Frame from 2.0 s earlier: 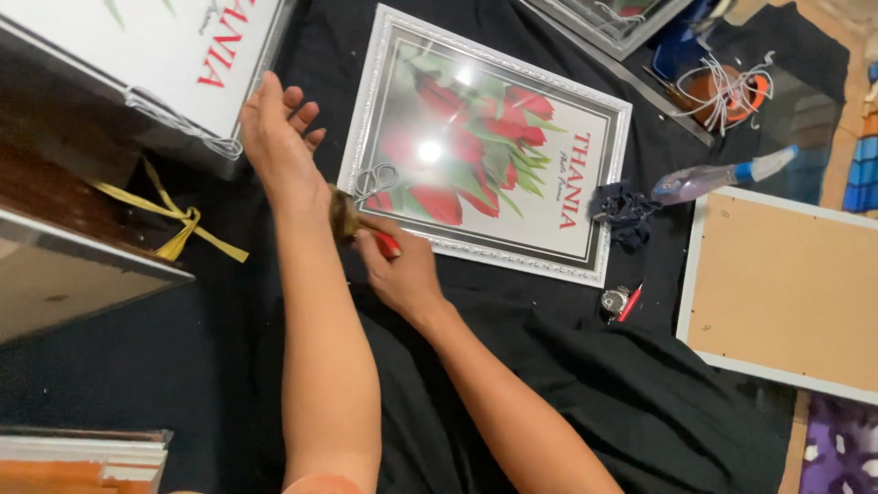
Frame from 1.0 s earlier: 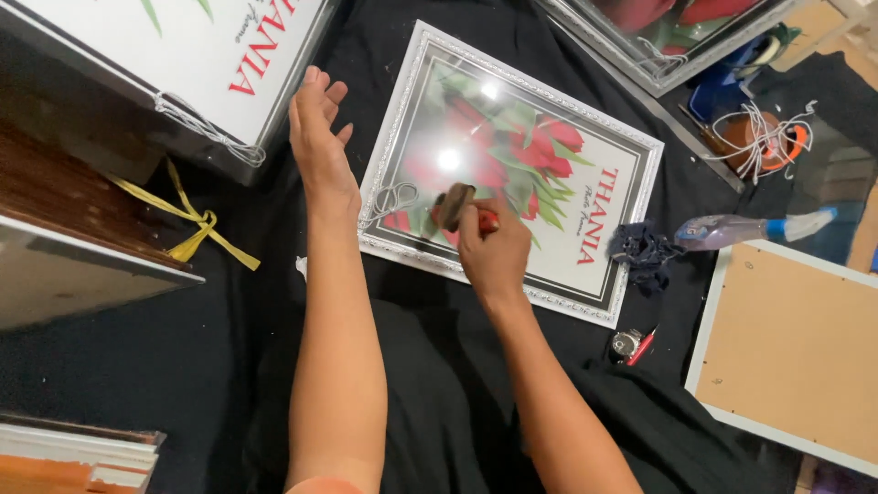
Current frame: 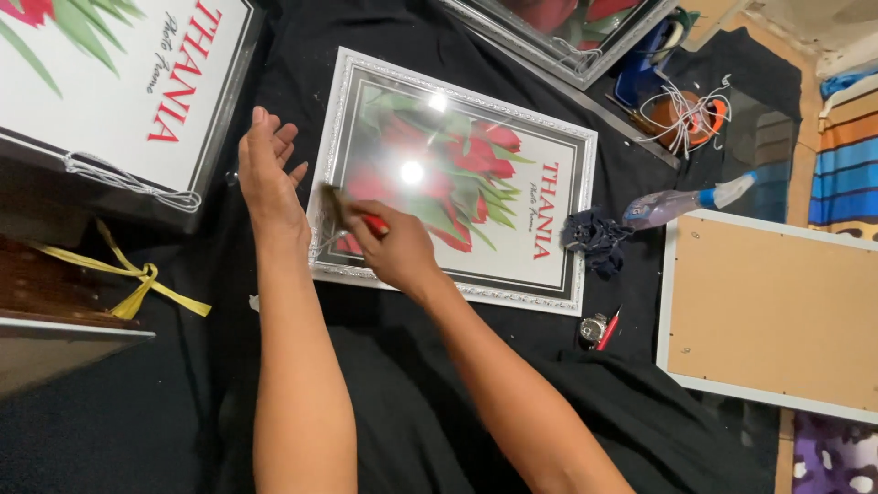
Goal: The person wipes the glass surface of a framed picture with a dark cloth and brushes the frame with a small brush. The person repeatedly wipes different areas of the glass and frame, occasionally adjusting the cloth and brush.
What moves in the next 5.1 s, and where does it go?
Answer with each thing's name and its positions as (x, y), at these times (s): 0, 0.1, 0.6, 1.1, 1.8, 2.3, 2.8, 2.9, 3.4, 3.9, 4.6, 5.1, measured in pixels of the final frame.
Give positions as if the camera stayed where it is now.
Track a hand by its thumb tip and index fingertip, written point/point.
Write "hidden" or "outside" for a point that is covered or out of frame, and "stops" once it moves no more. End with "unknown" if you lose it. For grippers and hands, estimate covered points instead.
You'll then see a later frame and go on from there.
small paintbrush with red-tipped handle: (346, 214) (346, 203) (389, 188) (552, 183) (542, 124) (406, 131) (441, 112) (395, 94) (342, 16) (346, 34) (344, 36) (316, 246)
left hand: (258, 111)/(276, 118) (250, 112)/(270, 119) (270, 110)/(285, 124) (268, 107)/(289, 122) (316, 121)/(312, 148) (316, 133)/(310, 164) (324, 145)/(320, 165) (323, 147)/(319, 167) (320, 150)/(314, 165) (321, 148)/(317, 164) (317, 149)/(315, 164) (240, 125)/(241, 147)
right hand: (354, 221)/(352, 205) (353, 208)/(349, 190) (384, 194)/(380, 185) (560, 176)/(566, 177) (546, 120)/(546, 118) (418, 106)/(423, 116) (460, 79)/(466, 90) (403, 59)/(411, 74) outside (356, 9)/(377, 12) (354, 8)/(376, 16) (325, 275)/(310, 246)

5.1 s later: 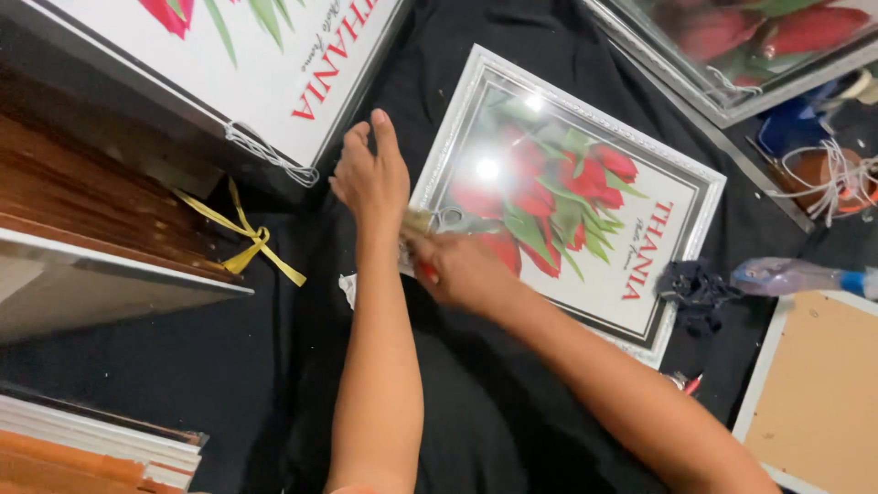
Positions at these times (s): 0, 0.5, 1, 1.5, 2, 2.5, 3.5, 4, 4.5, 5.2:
small paintbrush with red-tipped handle: (417, 240) (673, 407) (475, 333) (844, 404) outside (854, 342) (510, 26) (855, 323) (814, 405) (857, 451)
dark navy checked cloth: (696, 294) (696, 294) (696, 294) (708, 288) (720, 321) stops
left hand: (375, 109)/(364, 126) (430, 129)/(426, 135) (414, 119)/(408, 133) (498, 170)/(458, 169) (504, 185)/(462, 176) (497, 186)/(452, 170) (445, 139)/(429, 145) (545, 205)/(507, 179) (535, 266)/(501, 206) (524, 229)/(478, 180)
right hand: (420, 271)/(411, 239) (631, 376)/(633, 364) (433, 325)/(429, 303) (667, 308)/(658, 267) (767, 324)/(756, 314) (728, 286)/(708, 303) (498, 24)/(500, 43) (763, 338)/(757, 319) (715, 382)/(715, 368) (725, 351)/(738, 322)

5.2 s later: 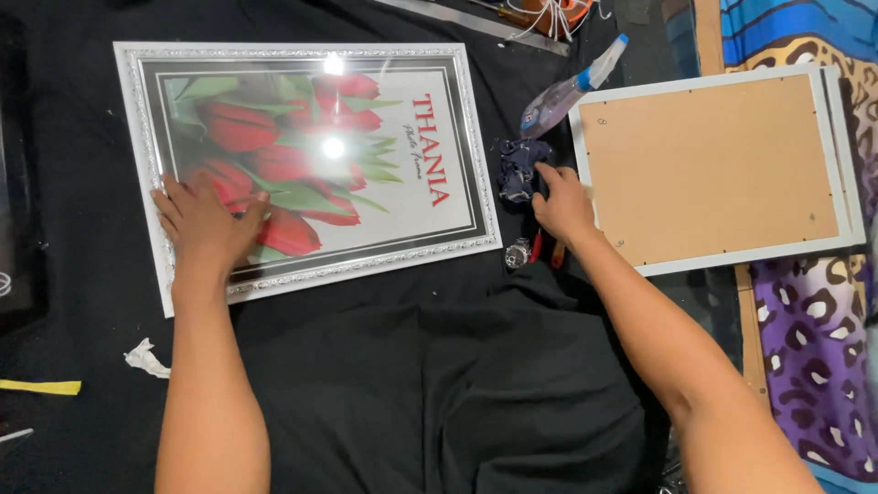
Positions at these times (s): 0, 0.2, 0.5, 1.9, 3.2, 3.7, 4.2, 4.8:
dark navy checked cloth: (520, 169) (523, 164) (520, 163) (436, 203) (387, 232) (383, 233) (384, 273) (418, 272)
left hand: (264, 197)/(198, 174) (253, 184)/(185, 164) (310, 184)/(273, 152) (415, 213)/(405, 223) (351, 183)/(363, 190) (313, 179)/(326, 180) (297, 203)/(314, 201) (288, 234)/(303, 226)
right hand: (538, 195)/(539, 164) (528, 182)/(526, 173) (542, 125)/(539, 146) (453, 206)/(457, 176) (401, 275)/(399, 211) (416, 244)/(425, 220) (423, 241)/(413, 257) (510, 257)/(513, 246)

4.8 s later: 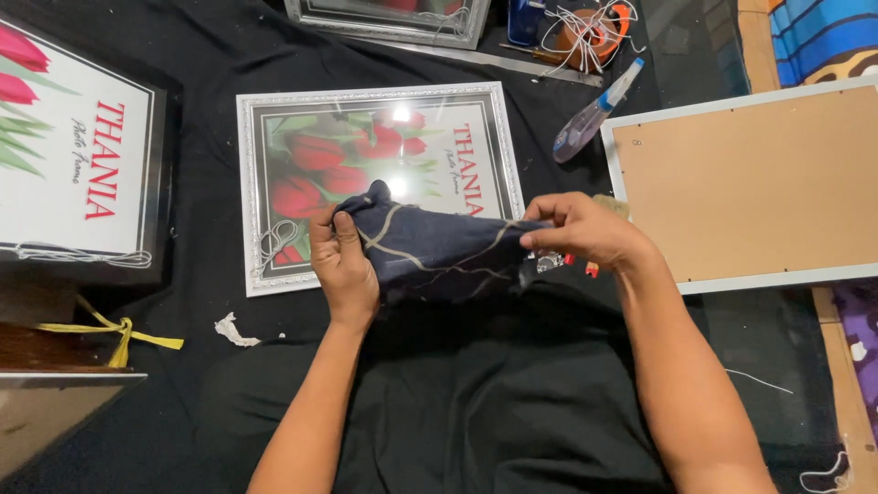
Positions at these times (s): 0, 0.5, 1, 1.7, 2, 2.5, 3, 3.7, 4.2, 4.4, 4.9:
dark navy checked cloth: (436, 251) (423, 241) (458, 235) (302, 260) (429, 258) (362, 253) (279, 165) (272, 154) (326, 137) (392, 125) (459, 119)
left hand: (335, 218)/(348, 213) (296, 179)/(264, 163) (270, 208)/(247, 221) (230, 192)/(218, 217) (243, 199)/(229, 221) (195, 186)/(205, 201) (180, 180)/(194, 195) (173, 172)/(188, 194) (208, 175)/(209, 201) (223, 181)/(218, 210) (229, 183)/(222, 213)
right hand: (524, 246)/(527, 237) (449, 244)/(457, 205) (474, 277)/(458, 240) (308, 317)/(282, 290) (473, 290)/(448, 269) (335, 311)/(318, 271) (240, 167)/(244, 134) (220, 146)/(246, 114) (338, 123)/(344, 102) (419, 113)/(428, 97) (494, 113)/(511, 114)

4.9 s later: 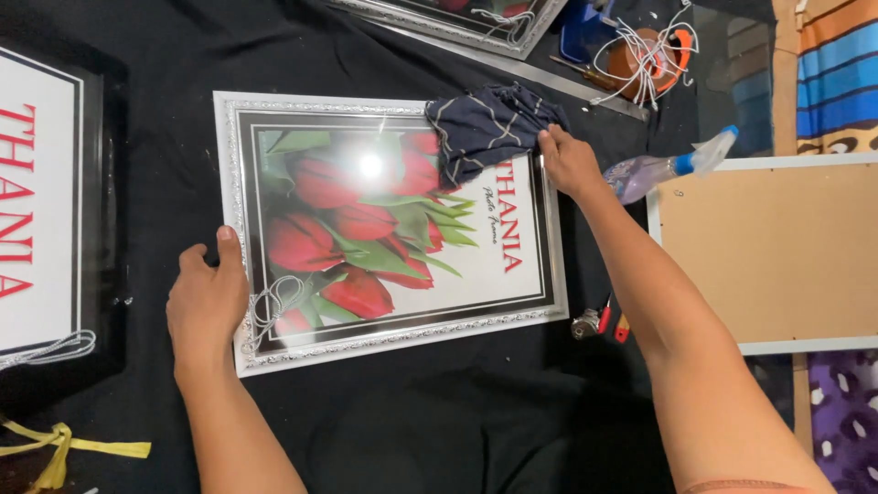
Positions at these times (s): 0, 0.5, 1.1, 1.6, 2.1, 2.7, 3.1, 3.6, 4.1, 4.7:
dark navy checked cloth: (491, 128) (543, 240) (478, 303) (302, 336) (475, 312) (323, 331) (266, 312) (275, 184) (414, 302) (350, 310)
left hand: (221, 228)/(200, 254) (231, 241)/(202, 259) (156, 272)/(152, 268) (185, 247)/(168, 246) (197, 255)/(171, 252) (122, 245)/(130, 256) (85, 247)/(104, 256) (103, 236)/(119, 247) (245, 235)/(206, 238) (258, 227)/(220, 243)
right hand: (540, 132)/(550, 130) (563, 299)/(564, 292) (485, 372)/(455, 343) (287, 411)/(251, 388) (529, 359)/(501, 331) (317, 413)/(283, 380) (270, 346)/(234, 319) (243, 249)/(229, 220) (431, 352)/(413, 314) (335, 383)/(312, 345)

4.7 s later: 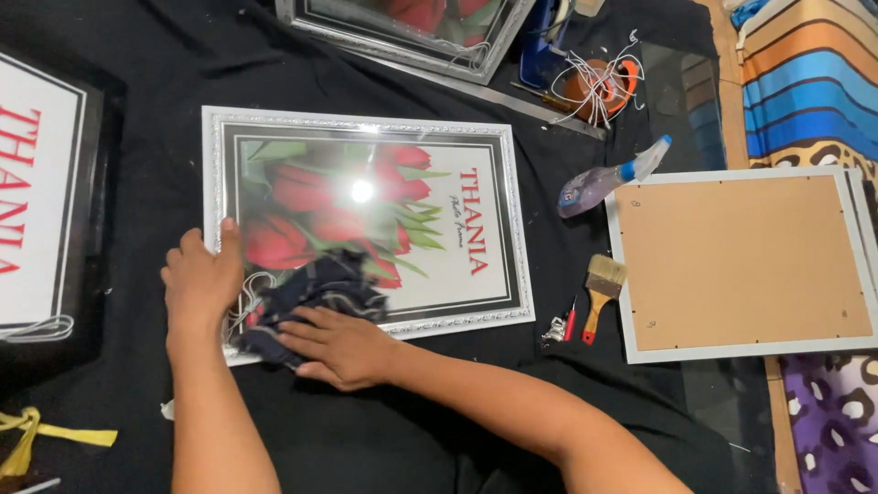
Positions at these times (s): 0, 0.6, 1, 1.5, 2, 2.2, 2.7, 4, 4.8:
dark navy checked cloth: (316, 305) (493, 162) (369, 125) (377, 131) (464, 269) (456, 275) (293, 291) (426, 161) (422, 287)
left hand: (227, 218)/(194, 237) (235, 219)/(205, 240) (198, 209)/(190, 232) (208, 221)/(185, 248) (209, 221)/(190, 244) (213, 221)/(195, 244) (188, 221)/(182, 245) (218, 219)/(199, 248) (180, 219)/(189, 244)
right hand: (298, 373)/(277, 337) (470, 159)/(491, 142) (282, 128)/(297, 112) (378, 139)/(381, 119) (455, 286)/(451, 259) (438, 303)/(450, 269) (283, 304)/(280, 261) (446, 149)/(454, 119) (425, 295)/(404, 274)

